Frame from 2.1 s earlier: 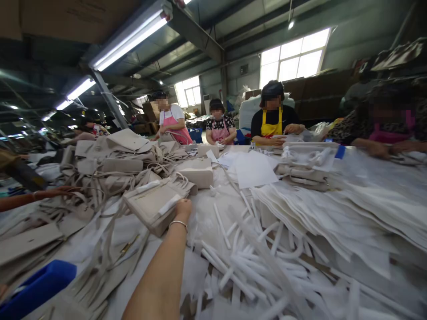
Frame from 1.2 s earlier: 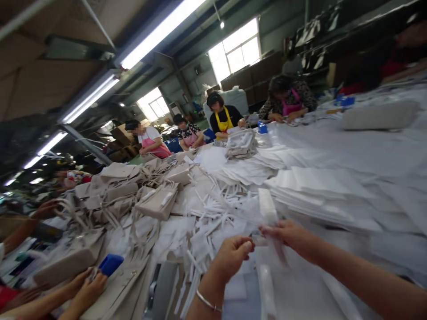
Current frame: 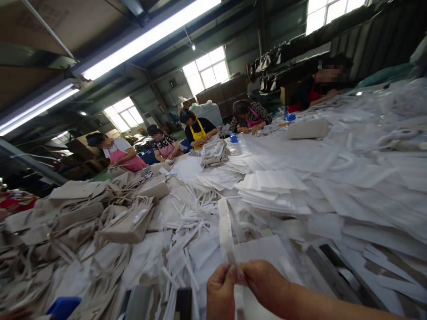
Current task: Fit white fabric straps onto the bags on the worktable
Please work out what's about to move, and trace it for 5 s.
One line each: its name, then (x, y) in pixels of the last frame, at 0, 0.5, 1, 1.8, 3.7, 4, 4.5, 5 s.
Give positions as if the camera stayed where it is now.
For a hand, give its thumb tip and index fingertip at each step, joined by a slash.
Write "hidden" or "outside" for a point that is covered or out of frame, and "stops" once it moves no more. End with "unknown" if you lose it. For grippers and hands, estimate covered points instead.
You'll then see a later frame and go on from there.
white-wrapped bag strap: (228, 236) (235, 249) (232, 247) (237, 251) (251, 262) (245, 257) (248, 254) (246, 254)
left hand: (235, 267)/(240, 271) (256, 296)/(257, 306) (254, 293)/(255, 300) (265, 296)/(264, 305) (260, 286)/(266, 291) (249, 272)/(254, 286) (255, 273)/(252, 284) (248, 251)/(246, 262)
right hand: (242, 275)/(244, 285) (264, 303)/(253, 297) (253, 289)/(266, 294) (259, 291)/(266, 293) (258, 275)/(267, 289) (250, 281)/(259, 288) (250, 256)/(258, 265) (249, 270)/(251, 275)

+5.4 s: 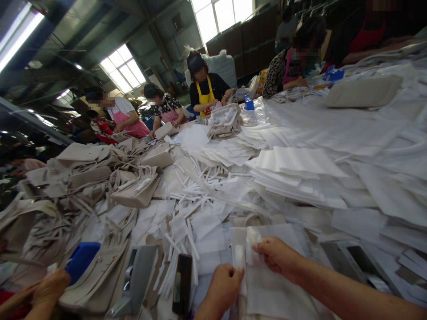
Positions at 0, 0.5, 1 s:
white-wrapped bag strap: (247, 249) (257, 259) (257, 262)
left hand: (240, 269)/(236, 284) (256, 282)/(259, 287) (257, 278)/(257, 275)
right hand: (253, 246)/(262, 251) (259, 269)/(260, 274) (259, 274)/(259, 280)

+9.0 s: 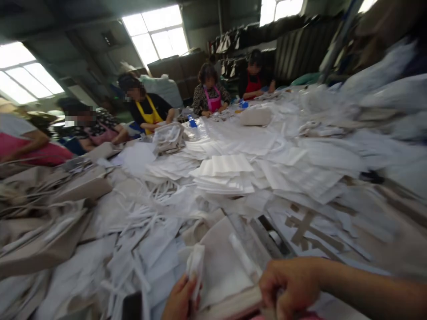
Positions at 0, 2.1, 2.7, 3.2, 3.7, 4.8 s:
white-wrapped bag strap: (195, 267) (197, 264) (184, 283) (188, 290) (191, 286) (189, 285)
left hand: (196, 277)/(196, 283) (200, 269)/(203, 286) (196, 289)/(200, 286) (200, 290)/(202, 293) (203, 294)/(201, 286) (196, 286)/(202, 289)
right hand: (267, 312)/(266, 305) (214, 273)/(204, 277) (190, 287)/(193, 295) (184, 289)/(188, 300) (194, 278)/(192, 293) (204, 289)/(186, 279)

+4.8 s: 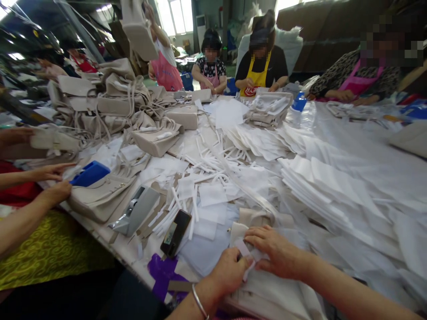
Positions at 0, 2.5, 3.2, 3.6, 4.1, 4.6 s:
white-wrapped bag strap: (244, 252) (248, 261) (249, 262) (247, 258) (247, 256) (249, 252)
left hand: (252, 260)/(254, 266) (258, 285)/(257, 277) (261, 275)/(255, 277) (258, 273)/(254, 276) stops

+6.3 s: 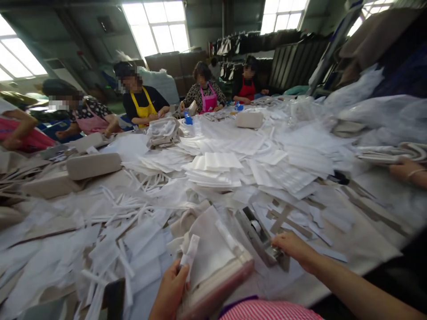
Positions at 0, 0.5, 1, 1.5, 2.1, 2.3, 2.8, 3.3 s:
white-wrapped bag strap: (189, 253) (190, 253) (188, 254) (183, 261) (185, 261) (181, 262) (181, 260) (187, 256)
left hand: (190, 262)/(191, 266) (191, 261)/(191, 264) (189, 266)/(188, 273) (186, 272)/(186, 276) (186, 275)/(185, 277) (186, 272)/(189, 271) (181, 275)/(190, 270) (186, 272)/(184, 265)

